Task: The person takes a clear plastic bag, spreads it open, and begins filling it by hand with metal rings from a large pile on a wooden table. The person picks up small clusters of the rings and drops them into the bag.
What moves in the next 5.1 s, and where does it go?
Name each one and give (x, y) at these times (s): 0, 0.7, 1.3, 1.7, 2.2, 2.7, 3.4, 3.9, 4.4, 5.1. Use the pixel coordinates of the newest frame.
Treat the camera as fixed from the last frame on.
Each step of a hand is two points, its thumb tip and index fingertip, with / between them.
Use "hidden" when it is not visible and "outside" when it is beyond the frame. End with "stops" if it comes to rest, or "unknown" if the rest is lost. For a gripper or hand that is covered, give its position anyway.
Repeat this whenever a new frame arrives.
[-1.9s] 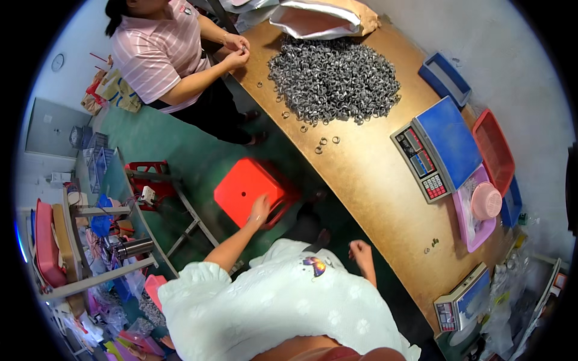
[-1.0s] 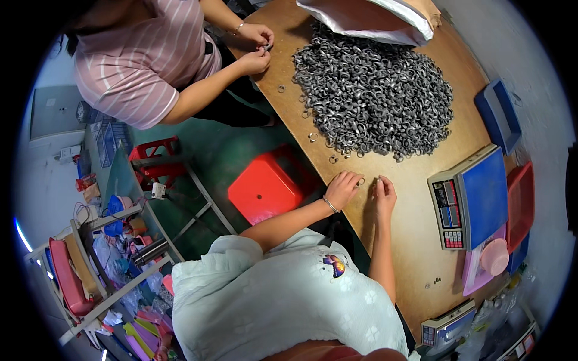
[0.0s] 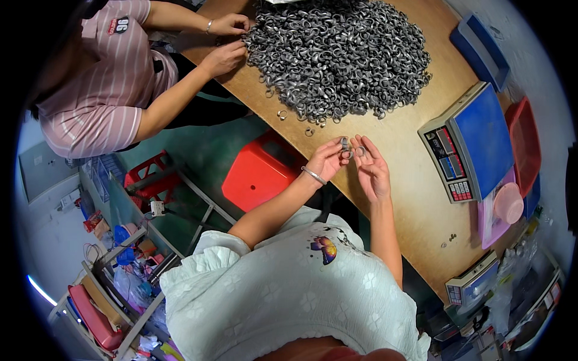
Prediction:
small cluster of metal rings: hidden hidden hidden (379, 102) (373, 133) (373, 141) (383, 146) (397, 152) (395, 156) (395, 156)
metal ring: (345, 144) (346, 157) (329, 155) (334, 153) (335, 148) (338, 150) (344, 154) (351, 151) (312, 170) (315, 139)
metal ring: (359, 151) (371, 157) (386, 154) (396, 152) (396, 152) hidden hidden hidden hidden hidden
left hand: (339, 146)/(347, 138) (344, 153)/(353, 147) (337, 152)/(340, 146) (338, 155)/(341, 144) (338, 153)/(343, 140) (344, 150)/(349, 136) (348, 155)/(354, 145) (352, 161)/(361, 151) (318, 171)/(318, 163) (353, 158)/(361, 154)
right hand: (363, 166)/(363, 138) (368, 159)/(374, 146) (385, 134)/(396, 120) (367, 111)/(375, 97) (369, 152)/(372, 139) (374, 147)/(382, 137) (367, 147)/(372, 135) (381, 153)/(386, 148) (318, 148)/(320, 139) (398, 166)/(407, 165)

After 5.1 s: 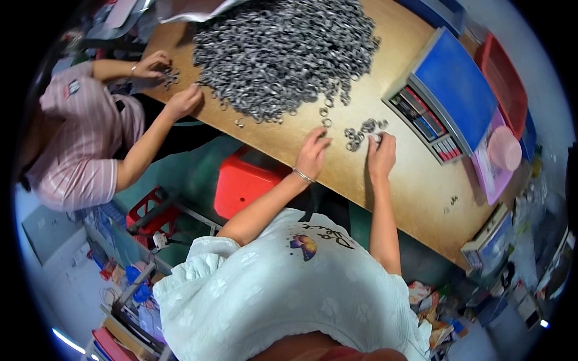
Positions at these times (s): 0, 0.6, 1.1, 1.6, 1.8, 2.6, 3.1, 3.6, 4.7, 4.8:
metal ring: (275, 137) (266, 107) (256, 113) (271, 115) (299, 134) (405, 168) (401, 166) (401, 166) hidden hidden
left hand: (322, 146)/(329, 139) (272, 110)/(266, 101) (261, 114)/(257, 106) (277, 119)/(273, 110) (296, 134)/(295, 123) (348, 143)/(352, 125) (340, 141)/(346, 128) (427, 300)/(423, 299) (403, 352)/(399, 352) (396, 355)/(389, 354)
right hand: (373, 141)/(383, 138) (280, 101)/(268, 104) (269, 107)/(258, 110) (280, 108)/(271, 111) (307, 123)/(302, 128) (395, 174)/(405, 167) (374, 231)/(376, 228) (428, 302)/(435, 297) (400, 351)/(403, 345) (392, 354)/(396, 347)

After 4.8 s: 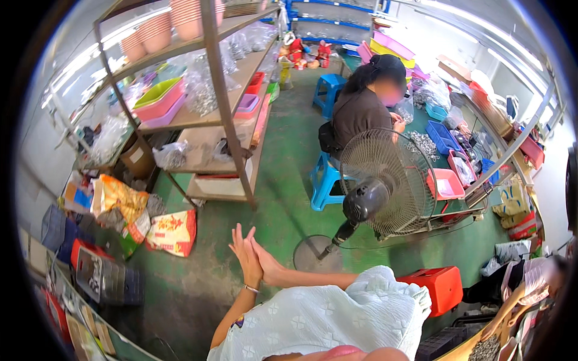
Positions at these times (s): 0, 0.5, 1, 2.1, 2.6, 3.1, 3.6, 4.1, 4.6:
left hand: (248, 241)/(248, 227) (261, 178)/(269, 179) (287, 133)/(299, 140) (296, 95)/(297, 95) (302, 79)/(304, 80) (326, 68)/(327, 69) (350, 66)/(352, 68) (356, 69)/(357, 71) (360, 69)/(362, 71)
right hand: (253, 237)/(238, 241) (269, 170)/(263, 170) (292, 130)/(291, 131) (309, 76)/(306, 76) (336, 63)/(329, 64) (362, 47)/(360, 48) (405, 44)/(408, 44) (424, 54)/(426, 56) (428, 40)/(429, 42)

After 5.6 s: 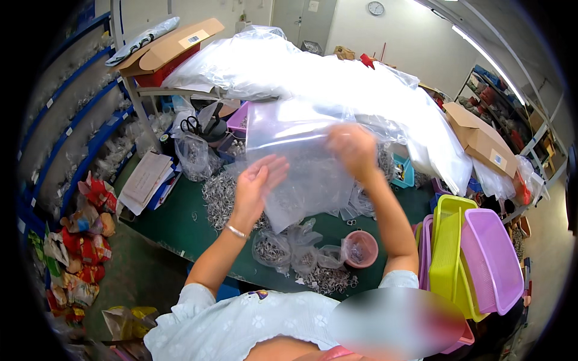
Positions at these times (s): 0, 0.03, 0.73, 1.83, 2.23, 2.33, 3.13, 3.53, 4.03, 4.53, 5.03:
clear plastic bag: hidden hidden hidden (381, 94) (327, 75) (311, 136) (280, 219) (295, 253) outside outside outside
clear plastic bag: (298, 162) (296, 166) (276, 217) (272, 224) (275, 227) (280, 226) (276, 224) (294, 253) outside outside outside
clear plastic bag: hidden hidden (384, 78) (257, 203) (265, 208) (270, 207) (277, 215) (296, 249) outside outside outside
left hand: (267, 167)/(274, 154) (265, 171)/(270, 157) (252, 205)/(247, 178) (249, 212)/(239, 189) (257, 206)/(260, 192) (251, 196)/(265, 188) (252, 222)/(257, 209) (266, 248)/(272, 238) outside outside outside
right hand: (330, 142)/(332, 135) (351, 122)/(355, 116) (407, 63)/(406, 63) (386, 86)/(383, 84) (329, 116)/(321, 112) (298, 177)/(289, 171) (309, 225)/(316, 207) (322, 269)/(319, 266) (356, 358)/(352, 346) outside outside

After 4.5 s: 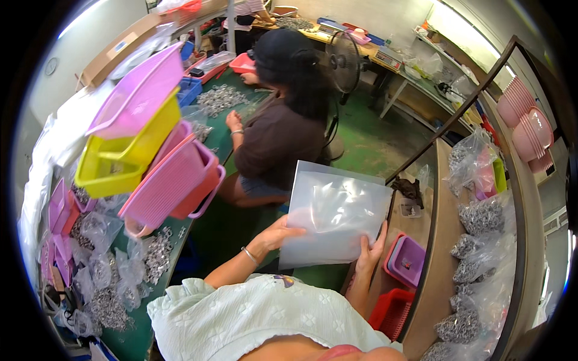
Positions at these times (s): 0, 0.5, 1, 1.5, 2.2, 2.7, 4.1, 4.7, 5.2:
clear plastic bag: (336, 217) (386, 149) (398, 110) (423, 112) (379, 59) (343, 42) (307, 18) (299, 20) (299, 18)
clear plastic bag: (334, 215) (387, 148) (398, 109) (423, 110) (379, 59) (342, 43) (307, 19) (299, 20) (300, 20)
clear plastic bag: (336, 217) (388, 145) (399, 106) (423, 108) (380, 57) (343, 41) (306, 17) (299, 18) (299, 19)
left hand: (303, 229)/(312, 216) (370, 148)/(375, 145) (387, 105)/(390, 106) (412, 106)/(414, 109) (373, 61)/(373, 60) (337, 41)/(335, 42) (310, 23)/(314, 24) (285, 26)/(286, 26) (283, 33)/(281, 30)
right hand: (362, 235)/(382, 222) (396, 171)/(395, 167) (413, 122)/(408, 123) (433, 121)/(434, 126) (390, 64)/(389, 65) (346, 38)/(347, 39) (308, 11)/(307, 9) (301, 23)/(301, 22) (305, 19)/(305, 18)

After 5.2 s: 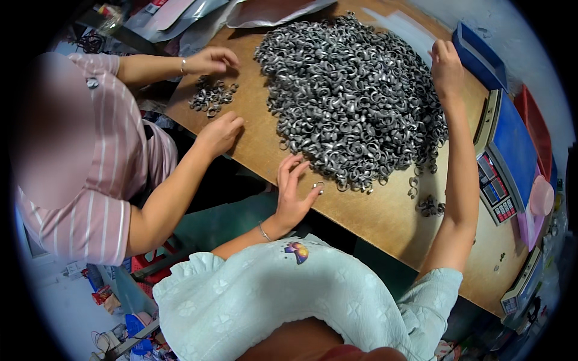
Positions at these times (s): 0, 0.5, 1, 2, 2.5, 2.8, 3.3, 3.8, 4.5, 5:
clear plastic bag: (406, 34) (413, 17) (412, 44) (447, 11) (365, 142) (354, 164) (357, 181) (364, 191) (357, 192) (365, 210)
left hand: (320, 189)/(310, 164) (332, 184)/(317, 161) (326, 180)/(316, 161) (333, 176)/(316, 154) (342, 187)/(332, 148) (313, 168)/(316, 156) (312, 168)/(315, 160) (321, 178)/(325, 165) (315, 186)/(325, 169) (331, 198)/(339, 191)
right hand: (433, 51)/(436, 50) (460, 38)/(465, 44) (450, 70)/(456, 66) (513, 43)/(505, 38) (370, 183)/(367, 185) (390, 198)/(388, 199) (389, 227)/(384, 226) (407, 243)/(401, 241) (381, 235)/(383, 237) (365, 240)/(374, 238)

